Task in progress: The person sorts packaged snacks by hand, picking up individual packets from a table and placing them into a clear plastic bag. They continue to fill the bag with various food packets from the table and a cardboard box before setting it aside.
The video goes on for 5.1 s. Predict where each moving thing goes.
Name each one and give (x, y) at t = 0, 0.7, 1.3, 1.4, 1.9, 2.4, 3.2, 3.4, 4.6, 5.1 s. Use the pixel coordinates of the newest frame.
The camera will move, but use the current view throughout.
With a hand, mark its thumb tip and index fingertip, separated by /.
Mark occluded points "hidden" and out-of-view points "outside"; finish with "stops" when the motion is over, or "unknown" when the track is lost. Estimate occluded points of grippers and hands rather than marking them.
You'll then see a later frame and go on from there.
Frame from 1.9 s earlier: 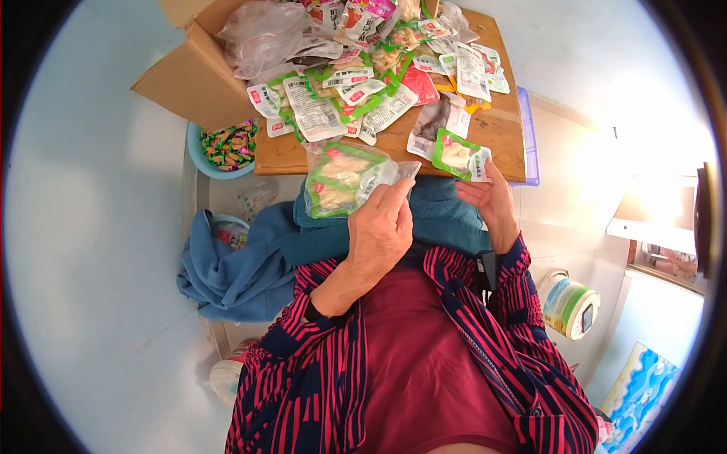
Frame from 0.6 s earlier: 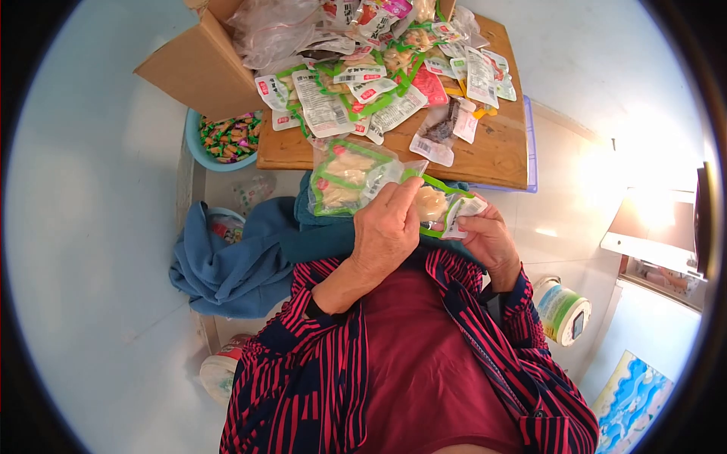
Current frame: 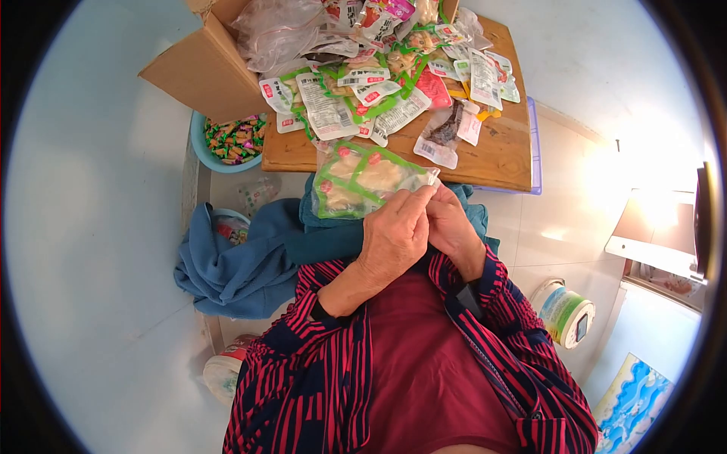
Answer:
green and white snack packet: (393, 179) (361, 174) (364, 171) (365, 167) hidden hidden hidden hidden hidden hidden
clear zip bag of green snack packets: (361, 179) (363, 179) (369, 180) (372, 179) (388, 181) (391, 184) (356, 193) (348, 205) (357, 212) (361, 213)
left hand: (419, 205)/(430, 188) (415, 204)/(427, 187) (429, 211)/(435, 190) (425, 204)/(431, 183) (420, 151)/(425, 132) (416, 153)/(412, 150) (297, 179)/(300, 170) (290, 188)/(291, 182) (348, 226)/(344, 204) (353, 218)/(346, 200)
right hand: (414, 200)/(408, 176) (395, 177)/(392, 173) (402, 179)/(404, 160) (404, 175)/(405, 156) (410, 172)/(409, 146) (429, 182)/(423, 179) (435, 194)/(434, 187) (419, 188)/(415, 181) (388, 205)/(384, 196) (385, 213)/(380, 204)

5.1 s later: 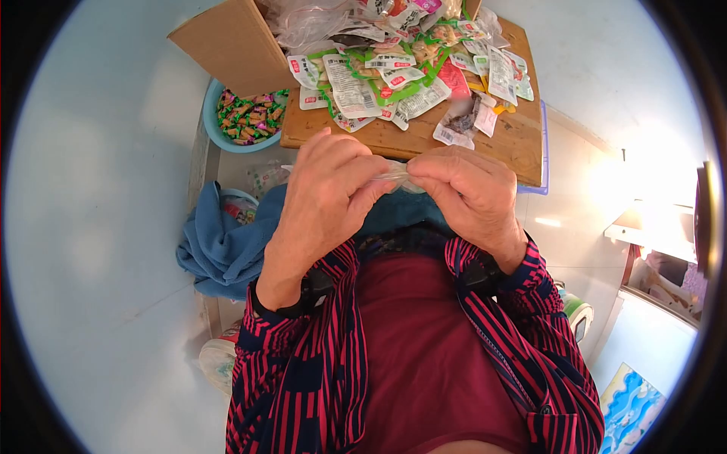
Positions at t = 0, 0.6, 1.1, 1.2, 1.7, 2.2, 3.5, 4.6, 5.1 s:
clear zip bag of green snack packets: (394, 178) (401, 180) (403, 179) (402, 179) (376, 183) (367, 186) (373, 181) (378, 187) (378, 189)
left hand: (383, 185)/(379, 165) (380, 182)/(371, 174) (389, 187)/(382, 173) (386, 185)/(379, 172) (359, 187)/(351, 175) (345, 179)/(341, 168) (352, 195)/(353, 172) (368, 186)/(367, 169) (370, 178)/(368, 172)
right hand: (419, 178)/(417, 167) (427, 178)/(431, 159) (426, 179)/(433, 170) (424, 181)/(429, 170) (396, 185)/(398, 175) (389, 181)/(391, 174) (395, 173)/(396, 168) (386, 190)/(386, 182) (389, 193)/(388, 181)

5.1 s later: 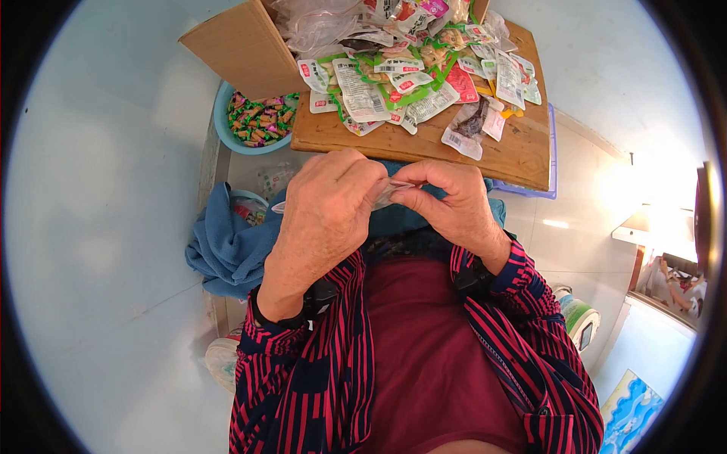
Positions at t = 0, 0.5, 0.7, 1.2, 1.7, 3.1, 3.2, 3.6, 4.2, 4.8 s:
clear zip bag of green snack packets: (386, 192) (387, 190) (382, 188) (377, 190) (375, 191) (372, 191) (371, 191) (367, 196) (374, 192) (373, 191)
left hand: (378, 181)/(376, 175) (375, 188)/(387, 171) (361, 198)/(380, 168) (368, 195)/(367, 174) (354, 186)/(354, 179) (346, 191)/(332, 189) (343, 188)/(333, 186) (339, 181)/(328, 189) (353, 194)/(354, 176) (350, 189)/(347, 183)
right hand: (396, 196)/(396, 184) (397, 187)/(401, 180) (397, 186)/(401, 179) (391, 188)/(397, 182) (397, 185)/(403, 180) (407, 173)/(409, 175) unknown

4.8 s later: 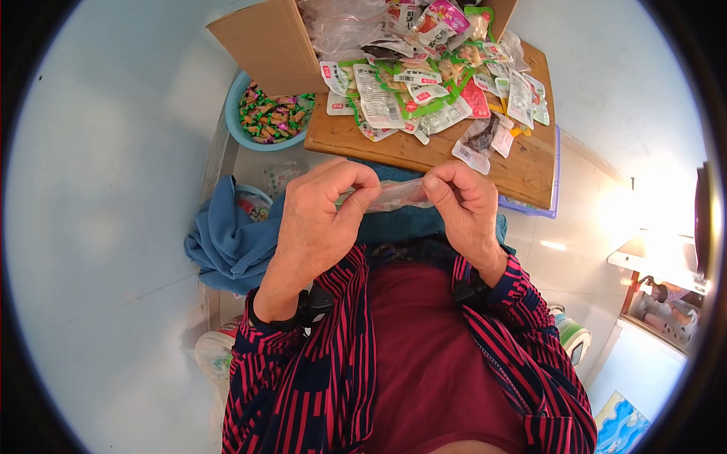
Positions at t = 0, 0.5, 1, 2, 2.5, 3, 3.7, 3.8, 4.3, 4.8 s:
clear zip bag of green snack packets: (391, 195) (393, 194) (396, 192) (412, 193) (391, 196) (394, 199) (390, 203) (387, 205) (390, 201) (397, 200)
left hand: (370, 191)/(368, 185) (359, 199)/(377, 184) (382, 204)/(372, 193) (402, 209)/(407, 199) (348, 210)/(345, 202) (345, 217)/(332, 205) (338, 235)/(319, 210) (325, 243)/(315, 185) (351, 207)/(364, 201) (330, 197)/(353, 191)
right hand: (422, 181)/(423, 184) (423, 180)/(423, 184) (427, 181)/(427, 185) (420, 211)/(425, 199) (434, 204)/(440, 201) (444, 212)/(454, 207) (453, 209)/(453, 208) (451, 206)/(449, 206) (458, 196)/(452, 194) (464, 192)/(457, 197)

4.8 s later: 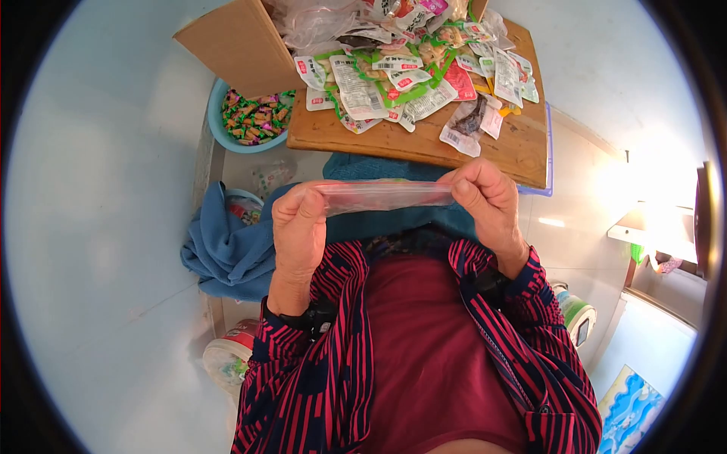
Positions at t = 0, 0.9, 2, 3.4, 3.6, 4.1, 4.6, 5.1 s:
clear zip bag of green snack packets: (383, 195) (368, 197) (374, 212) (362, 185) (460, 153) (549, 191) (533, 148) hidden
purple plastic basket: (549, 151) (549, 151) (549, 151) (549, 151) (549, 151) (549, 151) (549, 151) (535, 146)
left hand: (312, 198)/(336, 189) (329, 197)/(351, 193) (307, 234)/(331, 231) (328, 174)/(330, 169) (360, 163)/(366, 160) (401, 175)/(405, 178) stops
right hand: (453, 181)/(447, 187) (394, 220)/(398, 191) (450, 245)/(439, 182) (392, 189)/(387, 169) (483, 158)/(477, 140) (558, 197)/(556, 196) (536, 152)/(532, 154) (500, 203)/(504, 194)

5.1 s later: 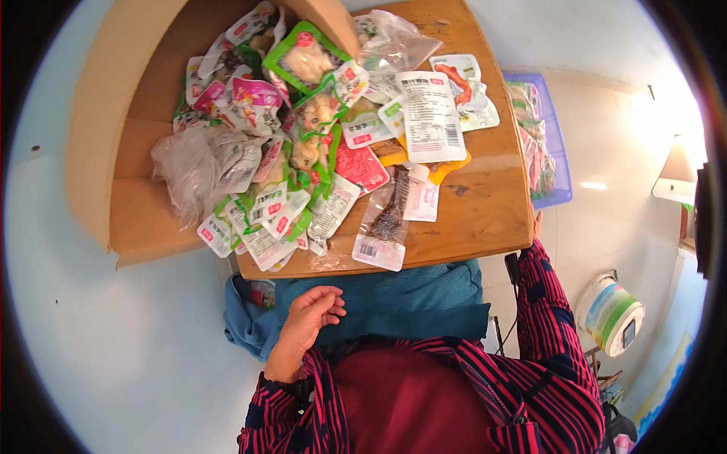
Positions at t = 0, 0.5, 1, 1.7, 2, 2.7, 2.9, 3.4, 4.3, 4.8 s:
purple plastic basket: (534, 142) (537, 201) (525, 246) outside stops
empty clear plastic bag: hidden hidden (174, 187) (164, 172) (167, 174) (255, 327) (275, 334) (301, 347) (308, 356) (299, 338)
left hand: (331, 294)/(339, 293) (302, 293)/(309, 287) (234, 257)/(222, 242) (190, 199)/(157, 180) (169, 185)/(152, 176) (246, 351)/(266, 344) (251, 345)/(273, 340) (252, 365)/(283, 348) (292, 352)/(295, 349) (276, 351)/(283, 352)
right hand: (510, 220)/(514, 206) (511, 276)/(511, 267) (523, 269)/(522, 276) (405, 357)/(395, 341) (373, 356)/(366, 339) (330, 346)/(313, 302) (333, 330)/(331, 321) (370, 308)/(362, 296) (342, 319)/(341, 312) (356, 313)/(358, 291)

